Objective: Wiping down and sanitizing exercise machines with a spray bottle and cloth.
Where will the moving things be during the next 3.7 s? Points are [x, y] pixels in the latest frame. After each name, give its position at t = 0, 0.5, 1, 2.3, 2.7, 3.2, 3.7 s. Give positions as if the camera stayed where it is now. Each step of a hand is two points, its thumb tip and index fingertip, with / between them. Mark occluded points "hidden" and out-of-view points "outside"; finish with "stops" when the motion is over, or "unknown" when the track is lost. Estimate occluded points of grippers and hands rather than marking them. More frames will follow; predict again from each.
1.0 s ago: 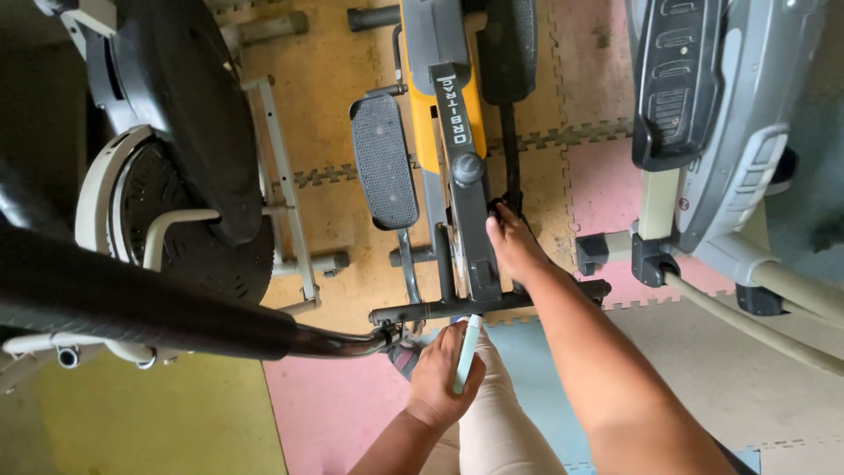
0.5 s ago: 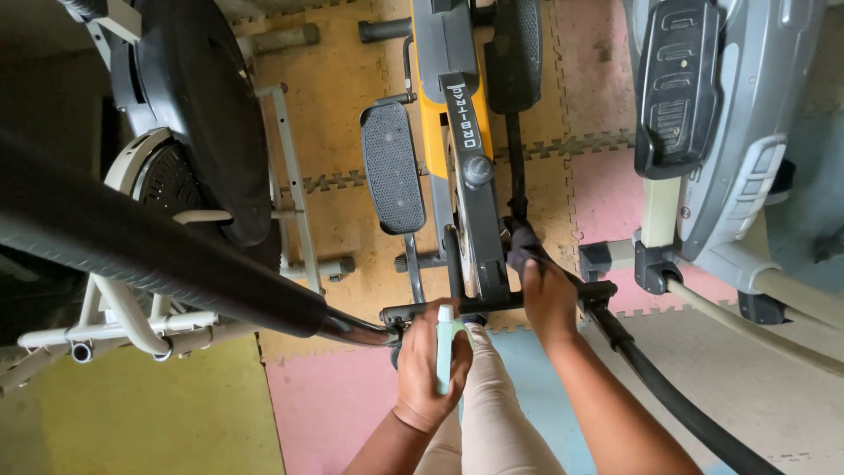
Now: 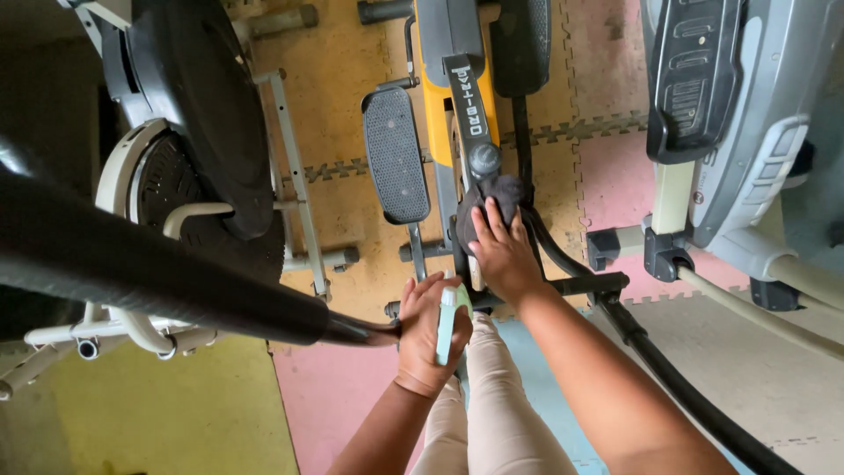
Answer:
pale green spray bottle: [450, 318] [449, 320] [447, 321] [452, 319] [459, 328] [496, 371] [494, 351]
dark cleaning cloth: [485, 207] [509, 235] [499, 274] [543, 270] [556, 263] stops
left hand: [461, 310]/[458, 280] [456, 307]/[460, 284] [457, 310]/[460, 285] [462, 314]/[464, 288] [476, 330]/[463, 293] [509, 380]/[510, 331] [504, 361]/[502, 323]
right hand: [474, 251]/[473, 228] [499, 272]/[498, 246] [490, 314]/[480, 291] [534, 302]/[528, 286] [548, 288]/[547, 276] [542, 281]/[545, 270] [542, 282]/[546, 271]

